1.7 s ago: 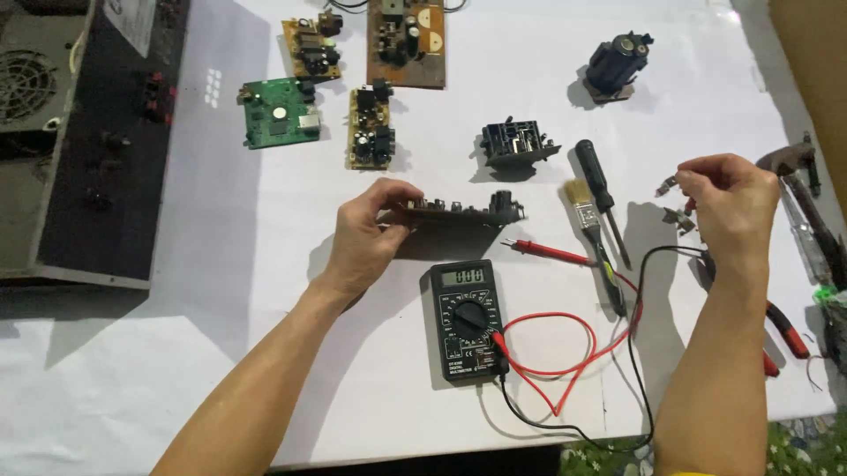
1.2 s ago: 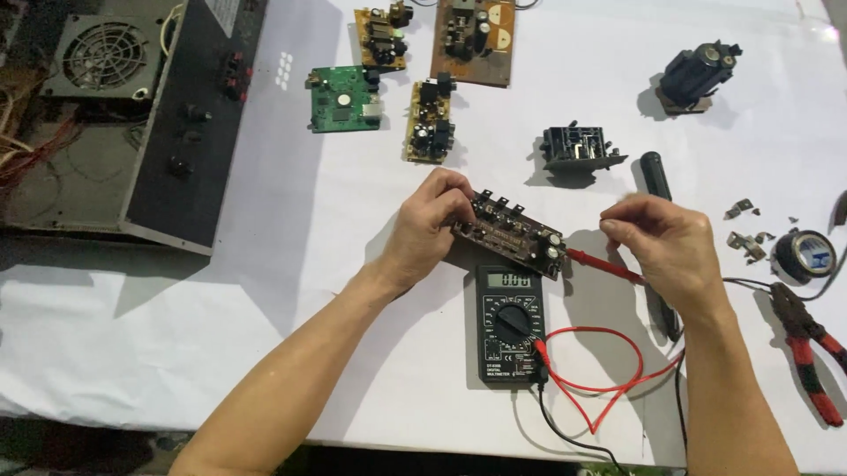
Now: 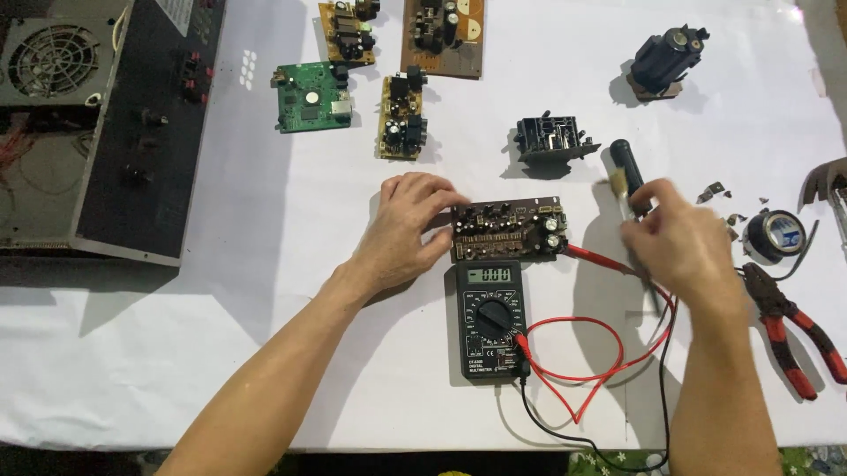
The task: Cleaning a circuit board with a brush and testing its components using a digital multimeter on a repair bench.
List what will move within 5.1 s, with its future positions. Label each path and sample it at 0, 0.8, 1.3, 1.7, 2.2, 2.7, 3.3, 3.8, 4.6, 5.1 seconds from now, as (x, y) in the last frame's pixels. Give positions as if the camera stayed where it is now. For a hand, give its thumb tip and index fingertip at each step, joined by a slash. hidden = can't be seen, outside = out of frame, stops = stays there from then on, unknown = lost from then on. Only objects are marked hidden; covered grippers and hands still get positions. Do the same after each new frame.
brown circuit board with green underside: (508, 230) (487, 226) stops
gray-handled paintbrush: (635, 231) (656, 237) (662, 228) (654, 179) (549, 174) (540, 176) (559, 163) (558, 165) (552, 175) (565, 171)
red multimeter probe: (597, 259) (623, 236) (639, 240) stops
black-handled screwdriver: (635, 193) (635, 189) (682, 182) (695, 188) stops
right hand: (629, 227)/(633, 210) (628, 248)/(640, 247) (663, 227)/(641, 190) (638, 173)/(608, 181) (531, 186)/(523, 183) (522, 183)/(517, 189) (544, 175)/(542, 187) (549, 175)/(545, 189) (526, 186)/(518, 185) (539, 174)/(529, 176)

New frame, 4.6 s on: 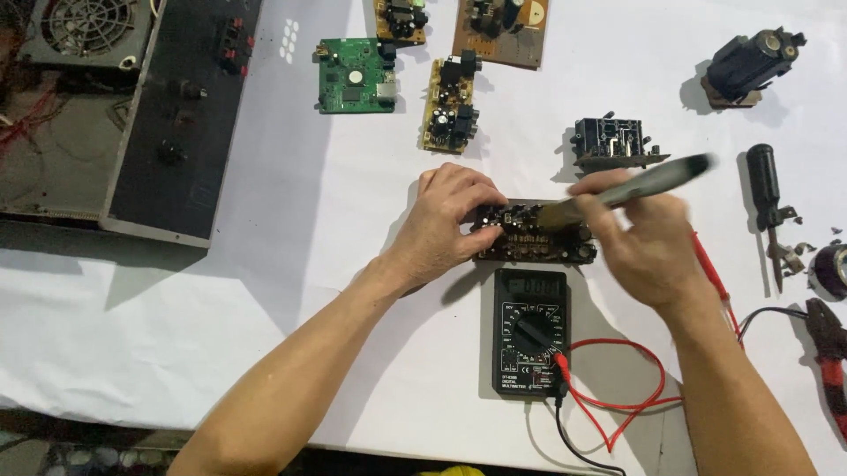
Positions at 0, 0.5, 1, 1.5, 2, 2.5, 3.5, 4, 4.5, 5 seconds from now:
gray-handled paintbrush: (625, 192) (640, 189) (613, 196) (610, 217) (633, 199) (631, 182) (684, 189) (630, 203) (628, 209) (701, 195)
left hand: (498, 228)/(502, 206) (499, 231)/(499, 207) (492, 231)/(494, 202) (497, 233)/(491, 206) (500, 205)/(499, 193) (499, 204)/(499, 202) (496, 206)/(498, 205) (499, 238)/(494, 210) stops
right hand: (584, 197)/(575, 194) (602, 186)/(588, 185) (579, 196)/(573, 196) (559, 209)/(550, 192) (587, 190)/(569, 171) (601, 173)/(580, 164) (650, 183)/(623, 193) (599, 203)/(592, 207) (593, 207)/(592, 206) (662, 186)/(650, 186)

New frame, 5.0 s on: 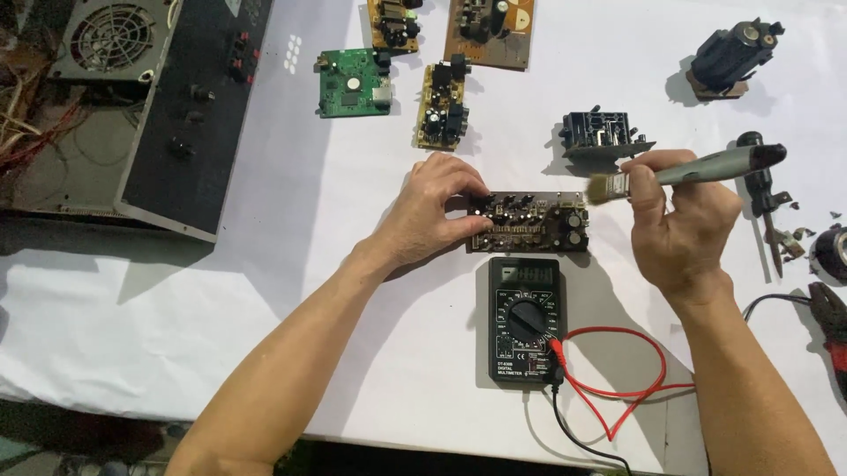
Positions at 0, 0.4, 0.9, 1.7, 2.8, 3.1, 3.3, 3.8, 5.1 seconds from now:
gray-handled paintbrush: (683, 173) (664, 174) (639, 177) (622, 180) (619, 196) (612, 202) (609, 203) (623, 200) (594, 213)
left hand: (491, 224)/(485, 199) (493, 225)/(485, 201) (492, 224)/(484, 202) (491, 226)/(484, 202) (481, 223)/(475, 213) (484, 219)/(475, 210) stops
right hand: (644, 166)/(634, 169) (628, 167)/(624, 173) (608, 169)/(603, 171) (596, 175)/(592, 168) (587, 197)/(581, 210) (584, 204)/(578, 218) (583, 205)/(579, 216) (599, 201)/(590, 212) (556, 214)/(554, 228)

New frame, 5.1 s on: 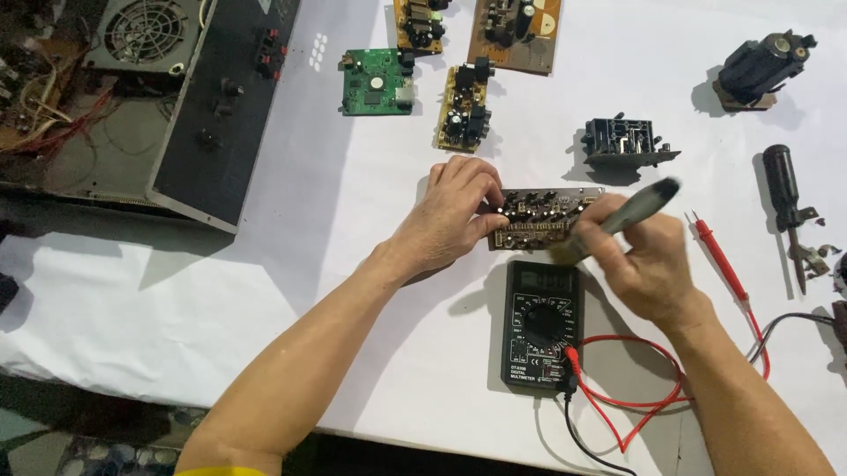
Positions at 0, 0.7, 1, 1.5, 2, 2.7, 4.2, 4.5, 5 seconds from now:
gray-handled paintbrush: (617, 221) (635, 211) (680, 203) (629, 209) (662, 197) (659, 190) (632, 198) (663, 207) (610, 221)
right hand: (577, 220)/(575, 234) (609, 211)/(602, 223) (651, 202)/(637, 219) (608, 212)/(607, 228) (637, 195)/(630, 208) (638, 187)/(634, 213) (598, 198)/(599, 189) (620, 200)/(623, 190) (579, 228)/(573, 215)

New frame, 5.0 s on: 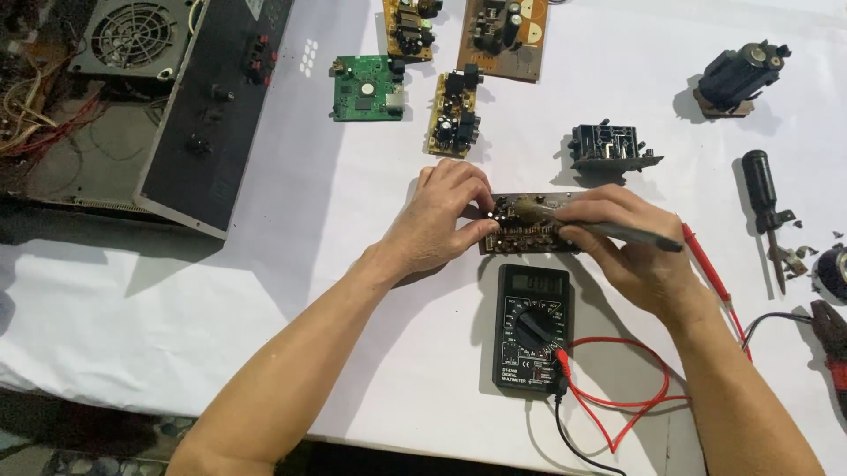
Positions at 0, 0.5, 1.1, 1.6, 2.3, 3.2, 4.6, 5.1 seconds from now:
gray-handled paintbrush: (597, 225) (638, 209) (663, 185) (679, 184) (659, 200) (595, 221) (615, 196) (609, 195)
left hand: (496, 227)/(485, 214) (495, 226)/(485, 213) (495, 226)/(484, 214) (495, 226)/(484, 214) (492, 218)/(481, 206) (492, 220)/(481, 207) (492, 236)/(493, 237) (498, 240)/(495, 236)
right hand: (567, 231)/(561, 219) (609, 211)/(601, 200) (624, 184)/(624, 179) (635, 181)/(639, 179) (615, 201)/(611, 198) (559, 226)/(555, 233) (605, 181)/(588, 197) (606, 178)/(586, 189)

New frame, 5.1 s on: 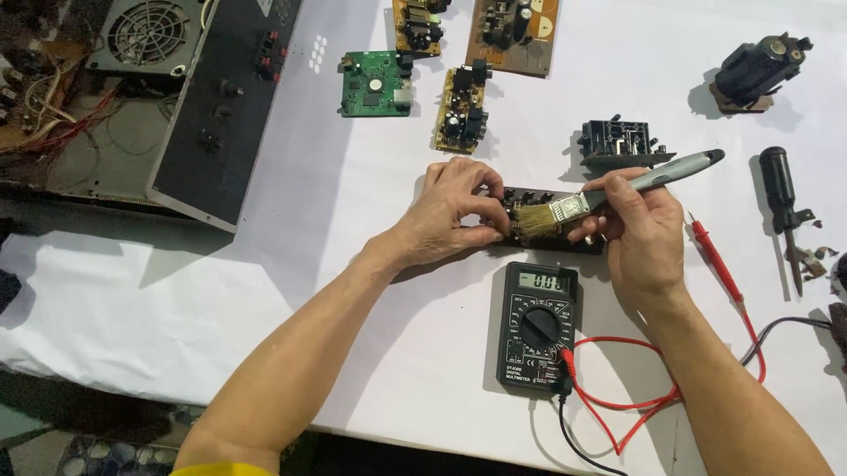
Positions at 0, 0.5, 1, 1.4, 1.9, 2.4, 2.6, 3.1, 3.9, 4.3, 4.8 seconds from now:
gray-handled paintbrush: (618, 192) (622, 188) (652, 204) (634, 213) (609, 222) (641, 216) (634, 216) (623, 225) (613, 190) (641, 183) (658, 179)
left hand: (505, 237)/(501, 233) (506, 234)/(502, 225) (498, 250)/(502, 200) (497, 249)/(506, 198) (500, 254)/(508, 189) (500, 251)/(504, 196) (499, 250)/(504, 198) (500, 250)/(502, 198) (494, 249)/(504, 183) stops
right hand: (615, 175)/(595, 186) (619, 175)/(598, 186) (620, 198)/(607, 212) (600, 204)/(589, 220) (578, 215)/(566, 228) (610, 206)/(601, 223) (607, 211)/(596, 230) (598, 218)/(594, 235) (571, 188)/(576, 196) (603, 172)/(606, 180) (622, 169)/(624, 179)

